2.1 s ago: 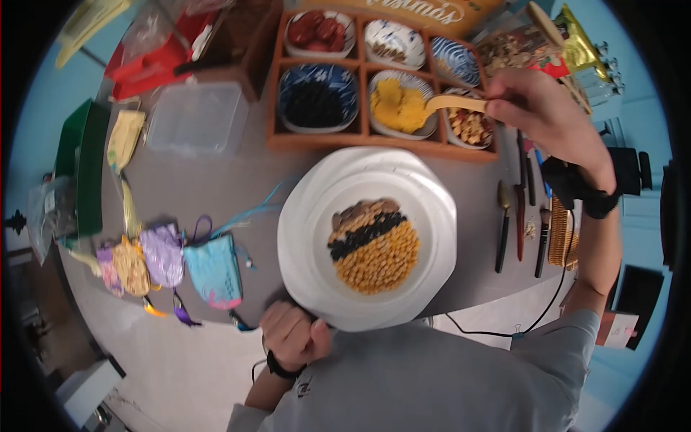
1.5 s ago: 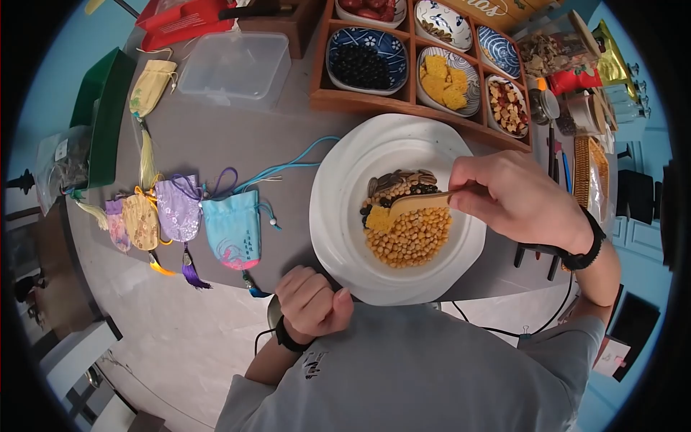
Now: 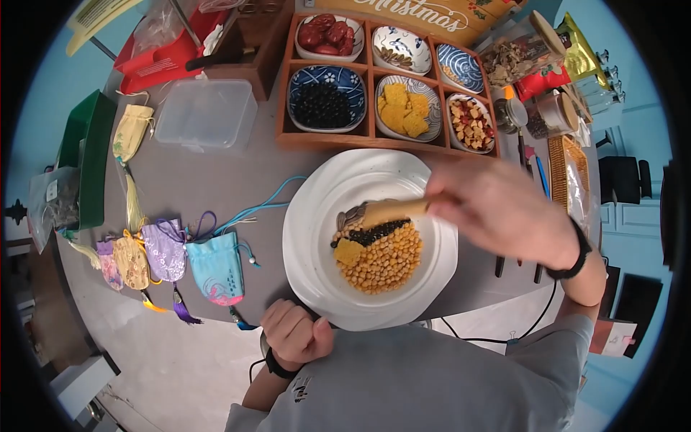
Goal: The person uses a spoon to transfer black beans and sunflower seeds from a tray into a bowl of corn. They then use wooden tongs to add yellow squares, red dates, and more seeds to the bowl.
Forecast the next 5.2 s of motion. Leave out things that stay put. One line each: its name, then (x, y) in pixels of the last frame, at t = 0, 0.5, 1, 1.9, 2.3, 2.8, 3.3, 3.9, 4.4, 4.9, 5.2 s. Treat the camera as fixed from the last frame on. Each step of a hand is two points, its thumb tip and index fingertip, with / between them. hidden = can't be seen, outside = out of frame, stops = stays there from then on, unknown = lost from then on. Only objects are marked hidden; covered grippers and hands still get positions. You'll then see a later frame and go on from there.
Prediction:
wooden tongs: (397, 208) (430, 102) (435, 101) (424, 195) (417, 230) (422, 222) (417, 225) (414, 229) (429, 204) (402, 207) (399, 206)
yellow square cracker: hidden hidden (399, 110) (386, 203) (380, 236) (379, 234) (377, 233) (376, 233) (388, 217) (379, 242) (375, 238)
right hand: (440, 205)/(444, 194) (459, 106)/(467, 107) (462, 105)/(470, 111) unknown

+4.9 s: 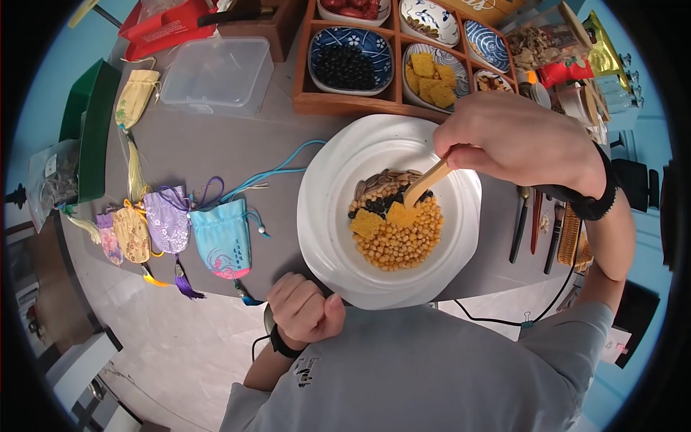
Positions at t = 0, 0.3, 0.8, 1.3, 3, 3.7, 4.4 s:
wooden tongs: (429, 179) (425, 177) (431, 167) (483, 91) (461, 173) (458, 164) (434, 192)
right hand: (455, 160)/(451, 150) (451, 163)/(448, 153) (461, 158)/(459, 145) (520, 105)/(518, 95) (486, 158)/(480, 146) (488, 155)/(479, 138) (470, 186)/(470, 170)

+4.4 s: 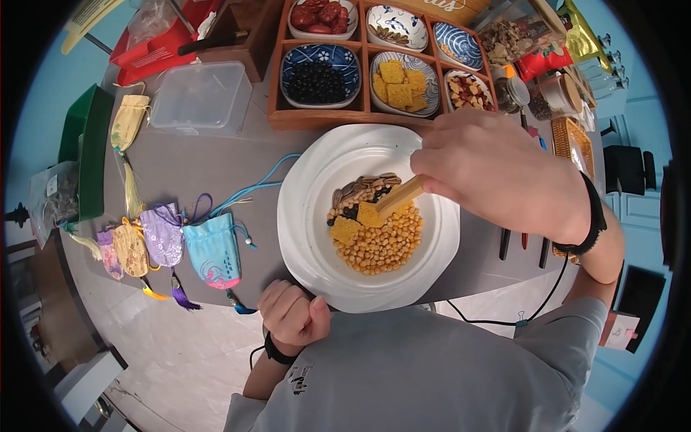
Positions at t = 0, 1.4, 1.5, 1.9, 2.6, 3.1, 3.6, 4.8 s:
wooden tongs: (403, 193) (497, 218) (493, 221) (489, 225) (489, 223) (487, 224) (485, 223) (560, 156)
right hand: (439, 184)/(437, 169) (490, 239)/(480, 230) (488, 241)/(478, 233) (481, 246)/(475, 234) (479, 247)/(473, 232) (479, 247)/(473, 231) (474, 247)/(471, 231) (563, 184)/(565, 174)

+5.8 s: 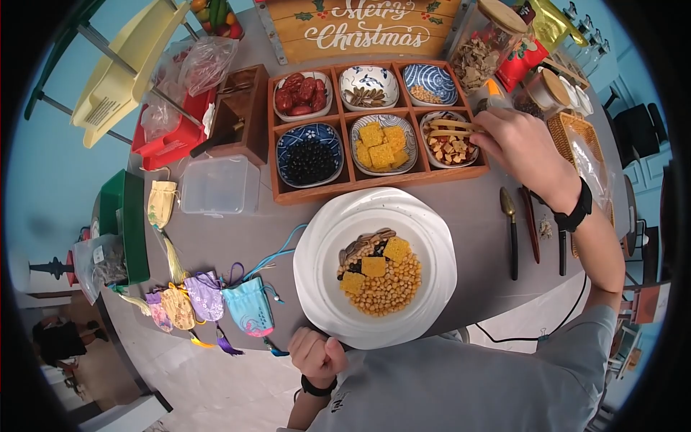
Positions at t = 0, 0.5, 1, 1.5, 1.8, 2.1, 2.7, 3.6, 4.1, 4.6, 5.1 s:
wooden tongs: (455, 127) (456, 128) (477, 127) (423, 176) (357, 260) (357, 259) (480, 118) (484, 113) (478, 125) (483, 123) (384, 246)
dried red date slice: hidden hidden (453, 126) (394, 176) (341, 265) stops
dried red date slice: hidden hidden hidden hidden hidden hidden hidden hidden hidden (461, 121) (355, 253)
right hand: (477, 138)/(485, 129) (483, 138)/(489, 128) (497, 140)/(504, 129) (457, 188)/(459, 166) (394, 260)/(396, 245) (396, 259)/(398, 244) (503, 132)/(508, 122) (506, 119)/(507, 109) (496, 135)/(502, 130) (500, 132)/(511, 130) (417, 250)/(426, 236)

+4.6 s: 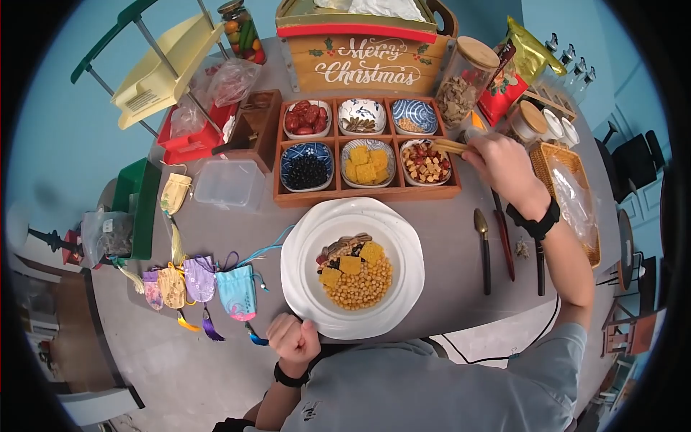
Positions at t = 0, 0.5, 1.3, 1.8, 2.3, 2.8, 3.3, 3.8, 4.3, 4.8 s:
wooden tongs: (453, 147) (356, 240) (345, 246) (367, 215) (448, 143) (441, 144) (441, 135) (453, 183) (390, 239) (359, 238)
dried red date slice: (434, 146) (334, 248) stops
dried red date slice: hidden hidden hidden hidden hidden (420, 146) (419, 135) (426, 184) (367, 243) (340, 243)
left hand: (305, 317)/(296, 342) (307, 317)/(296, 342) (305, 318)/(295, 342) (307, 320)/(295, 342) (303, 318)/(294, 342) (303, 316)/(294, 341) (328, 313)/(301, 333) (288, 198)/(276, 227) (271, 214)/(267, 242) (265, 212)/(270, 240)
right hand: (467, 154)/(478, 153) (384, 245)/(392, 234) (371, 252)/(371, 236) (398, 220)/(402, 205) (465, 151)/(469, 141) (454, 149)/(456, 140) (459, 141)/(461, 135) (474, 191)/(478, 179) (416, 244)/(419, 231) (386, 245)/(385, 231)

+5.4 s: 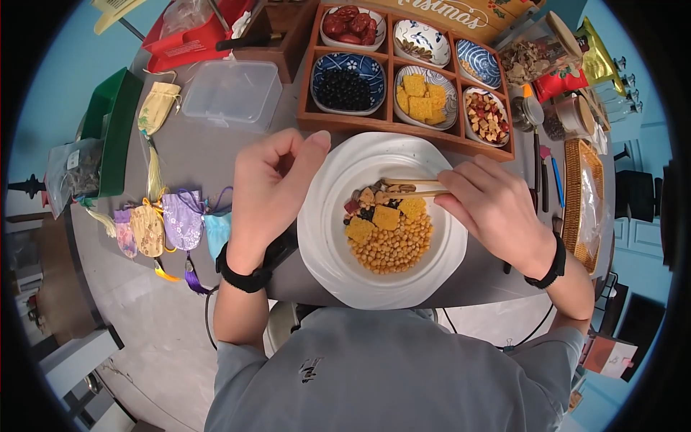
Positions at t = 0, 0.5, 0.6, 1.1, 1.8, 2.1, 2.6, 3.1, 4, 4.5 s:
wooden tongs: (413, 187) (448, 166) (500, 126) (525, 111) (501, 100) (486, 129) (419, 190) (428, 182) (538, 114) (538, 115)
dried red date slice: hidden hidden hidden hidden (485, 94) (464, 122) (397, 190) stops
left hand: (322, 135)/(308, 174) (317, 139)/(303, 175) (318, 140)/(299, 175) (313, 142)/(293, 178) (311, 141)/(295, 177) (312, 139)/(300, 173) (315, 137)/(301, 172) (314, 137)/(300, 172) (313, 136)/(295, 172) (308, 137)/(293, 172)
right hand: (447, 204)/(452, 185) (483, 187)/(491, 171) (523, 151)/(531, 142) (542, 125)/(545, 113) (521, 111)/(523, 105) (513, 147)/(517, 132) (451, 205)/(453, 181) (462, 192)/(468, 175) (556, 134)/(560, 118) (554, 135)/(559, 120)

